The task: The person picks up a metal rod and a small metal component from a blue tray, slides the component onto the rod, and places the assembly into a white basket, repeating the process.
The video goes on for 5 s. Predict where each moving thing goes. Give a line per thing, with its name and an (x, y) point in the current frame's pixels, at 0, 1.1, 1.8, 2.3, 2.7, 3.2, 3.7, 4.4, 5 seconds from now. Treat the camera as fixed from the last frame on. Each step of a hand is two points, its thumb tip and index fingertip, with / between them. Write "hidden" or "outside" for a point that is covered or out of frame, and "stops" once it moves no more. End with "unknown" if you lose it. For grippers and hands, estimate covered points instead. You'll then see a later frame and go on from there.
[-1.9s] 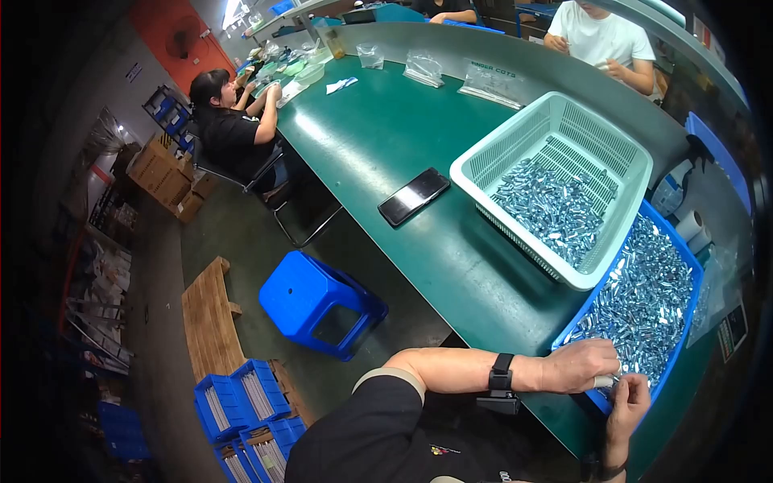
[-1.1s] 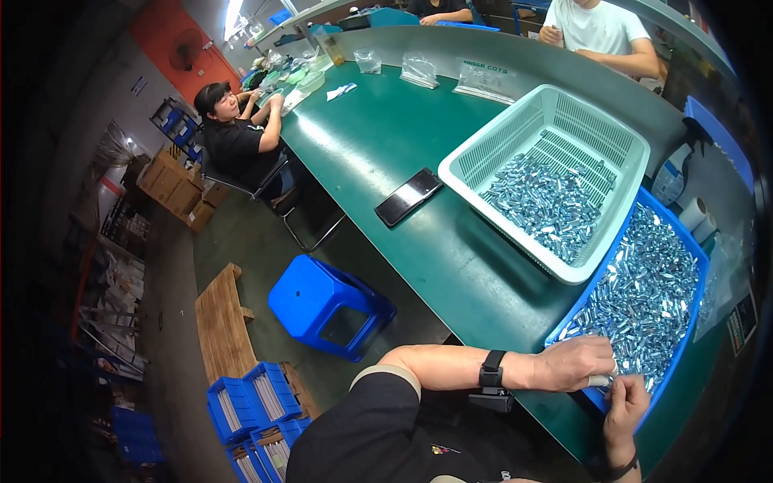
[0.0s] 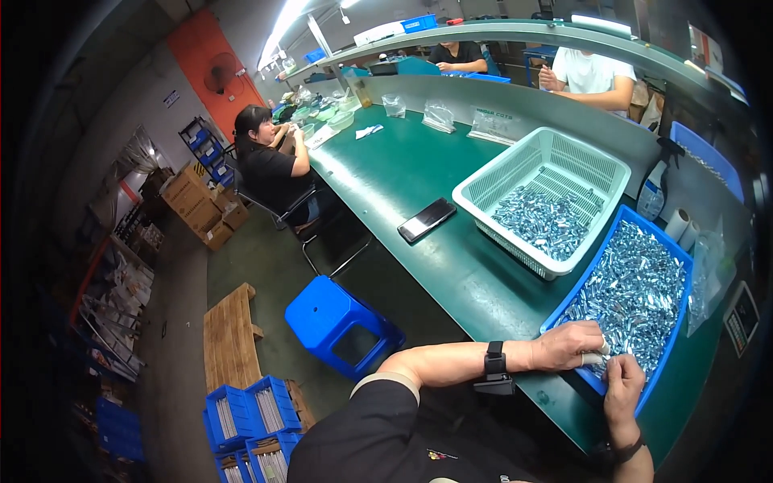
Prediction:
thin metal rod: (606, 357) (605, 353) (608, 346) (617, 345) (618, 353) (614, 358) (628, 346) (628, 344) (609, 343)
small metal component: hidden hidden (596, 311) (602, 331) (610, 345) (609, 352) (594, 281) hidden hidden
left hand: (596, 363)/(599, 352) (576, 253)/(585, 237) (593, 314)/(596, 306) (596, 330)/(602, 321) (605, 348)/(612, 339) (607, 354)/(608, 347) (591, 282)/(591, 276) (596, 360)/(609, 345) (580, 336)/(583, 324)
right hand: (614, 357)/(608, 374) (620, 358)/(612, 371) (622, 352)/(614, 360) (633, 352)/(625, 355) (630, 353)/(621, 363) (624, 359)/(608, 373) (634, 353)/(625, 357) (637, 358)/(628, 363) (619, 355)/(612, 357)

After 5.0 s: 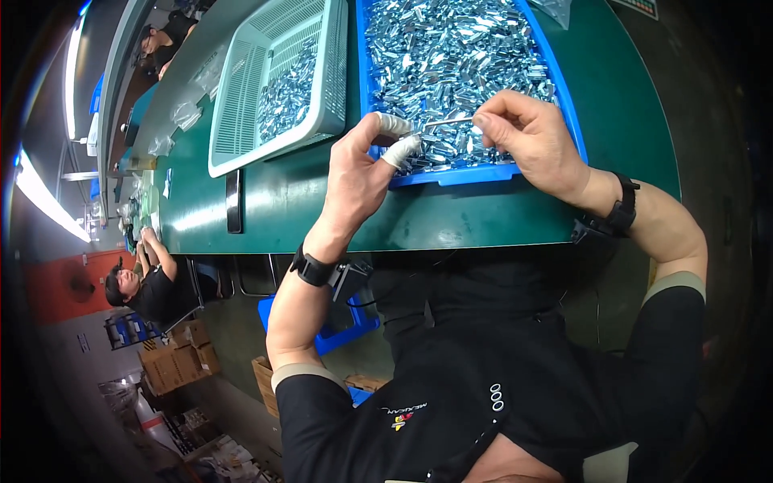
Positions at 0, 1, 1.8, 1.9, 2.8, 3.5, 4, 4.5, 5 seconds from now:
thin metal rod: (452, 121) (477, 114) (456, 101) (459, 106) (454, 124) (457, 124) (449, 115) (450, 119) (455, 117)
small metal component: (417, 133) (448, 130) hidden hidden hidden hidden hidden hidden hidden
small metal component: hidden hidden hidden hidden hidden hidden (410, 120) (416, 119) (435, 118)
left hand: (416, 146)/(406, 133) (450, 146)/(438, 133) (430, 128)/(426, 107) (439, 128)/(434, 109) (438, 143)/(427, 125) (426, 139)/(417, 128) (408, 132)/(398, 124) (410, 122)/(403, 108) (434, 126)/(425, 112)
right hand: (479, 121)/(476, 129) (491, 110)/(501, 138) (485, 93)/(485, 119) (490, 98)/(488, 122) (480, 117)/(480, 126) (477, 113)/(484, 147) (482, 100)/(482, 136) (474, 113)/(477, 132) (475, 108)/(476, 136)

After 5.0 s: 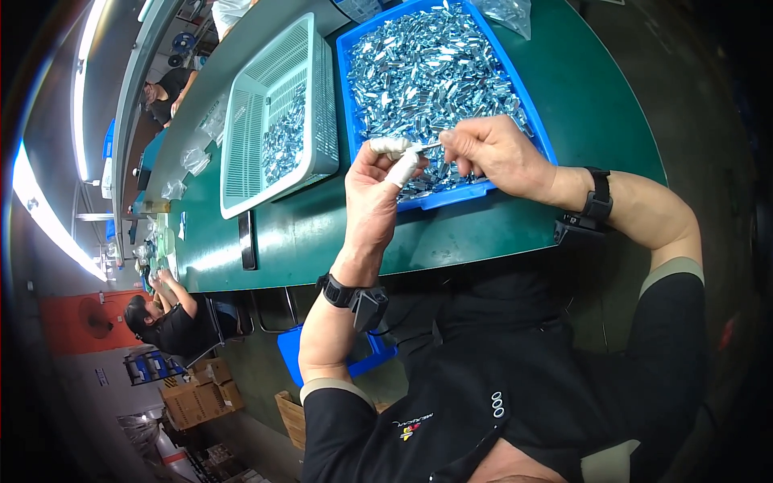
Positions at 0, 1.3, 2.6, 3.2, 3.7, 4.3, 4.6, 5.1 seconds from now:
thin metal rod: (429, 146) (456, 131) (465, 152) (446, 122) (439, 118) (501, 45) (499, 49) (520, 48)
small metal component: hidden hidden (433, 165) (421, 145) hidden hidden hidden hidden
left hand: (412, 157)/(404, 146) (401, 143)/(391, 137) (440, 176)/(424, 172) (420, 160)/(412, 149) (326, 127)/(310, 109) (478, 100)/(469, 80) (432, 128)/(431, 110) (499, 166)/(503, 146)
right hand: (444, 135)/(451, 161) (469, 122)/(472, 143) (462, 145)/(481, 162) (458, 110)/(456, 120) (461, 100)/(455, 117) (544, 42)/(520, 46) (536, 44)/(513, 49) (556, 43)/(534, 48)

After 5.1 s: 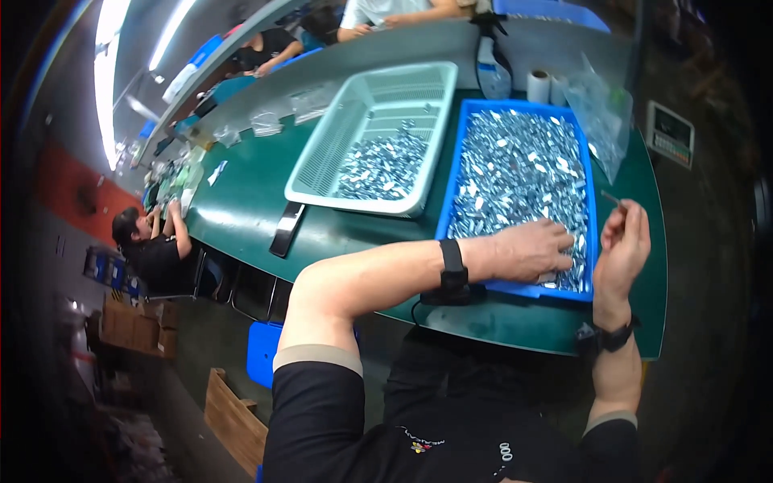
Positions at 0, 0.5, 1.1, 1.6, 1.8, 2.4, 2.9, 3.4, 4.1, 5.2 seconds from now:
thin metal rod: (611, 198) (572, 228) (527, 246) (536, 252) (540, 252) (539, 257) (533, 264) (544, 229) (512, 251) (517, 241)
small metal component: hidden hidden (505, 252) (508, 254) (513, 254) (516, 258) (517, 264) hidden hidden hidden
left hand: (550, 277)/(560, 264) (523, 248)/(519, 234) (501, 265)/(504, 247) (508, 265)/(508, 250) (510, 267)/(510, 252) (514, 270)/(510, 257) (512, 276)/(512, 261) (418, 185)/(421, 161) (490, 264)/(491, 248) (479, 230)/(480, 213)
right hand: (637, 205)/(620, 202) (586, 217)/(576, 222) (551, 235)/(540, 237) (560, 244)/(550, 246) (564, 245)/(555, 247) (556, 249)/(550, 258) (541, 259)/(541, 275) (568, 229)/(555, 243) (529, 251)/(528, 258) (541, 239)/(531, 257)

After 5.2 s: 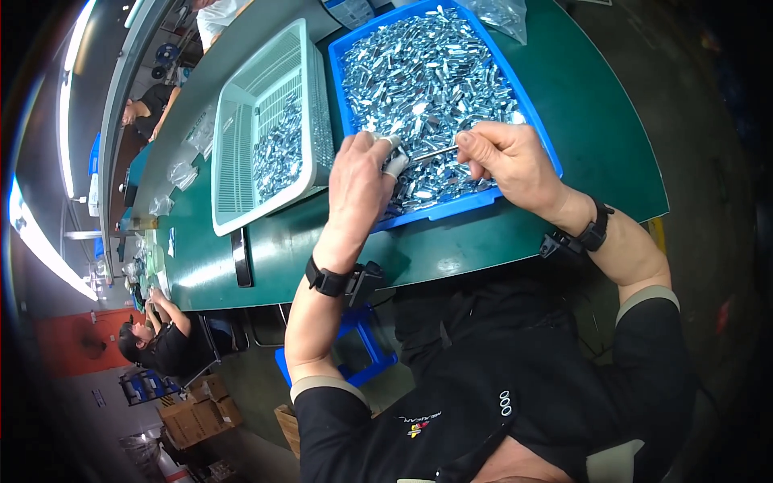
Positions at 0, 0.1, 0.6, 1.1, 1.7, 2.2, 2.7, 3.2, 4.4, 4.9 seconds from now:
thin metal rod: (435, 153) (433, 154) (438, 159) (448, 163) (438, 157) (434, 173) (436, 176) (447, 173) (434, 154) (442, 168)
small metal component: (401, 153) (402, 156) (413, 168) (440, 167) hidden hidden hidden hidden hidden hidden
small metal component: hidden hidden hidden hidden hidden (406, 177) (420, 185) (440, 180) hidden hidden
small metal component: hidden hidden hidden hidden hidden hidden hidden hidden (406, 166) (433, 170)
left hand: (397, 161)/(389, 144) (402, 163)/(393, 150) (409, 174)/(404, 156) (437, 176)/(430, 163) (394, 186)/(395, 169) (400, 186)/(402, 171) (420, 194)/(413, 181) (438, 195)/(432, 180) (406, 178)/(397, 168) (432, 180)/(426, 169)
right hand: (459, 138)/(463, 162) (456, 141)/(459, 160) (459, 146)/(458, 156) (455, 147)/(463, 175) (460, 132)/(464, 162) (450, 156)/(456, 173) (451, 162)/(458, 172) (451, 159)/(461, 177) (455, 144)/(455, 155) (450, 154)/(461, 180)

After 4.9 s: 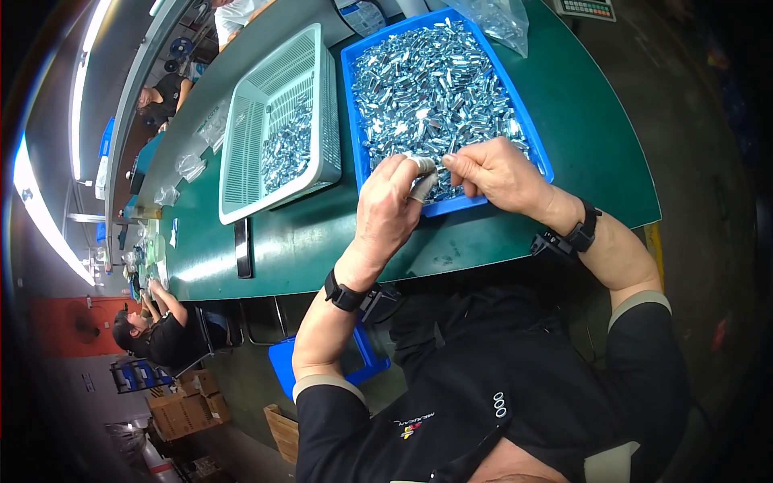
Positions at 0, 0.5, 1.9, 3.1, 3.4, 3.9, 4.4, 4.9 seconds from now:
thin metal rod: (441, 168) (444, 138) (441, 158) (432, 165) (435, 155) (438, 167) (436, 141) (434, 149)
small metal component: (432, 170) (291, 135) hidden hidden hidden hidden hidden hidden
small metal component: hidden hidden (428, 164) (410, 165) (413, 162) (432, 169) hidden hidden
left hand: (431, 180)/(426, 168) (312, 143)/(301, 130) (429, 172)/(421, 161) (398, 166)/(396, 153) (409, 162)/(407, 155) (428, 173)/(422, 163) (299, 150)/(283, 136) (395, 162)/(389, 148)
right hand: (448, 155)/(458, 181) (467, 125)/(468, 156) (457, 141)/(459, 165) (449, 154)/(453, 172) (454, 144)/(454, 159) (445, 158)/(457, 186) (459, 131)/(460, 162) (454, 138)/(459, 166)

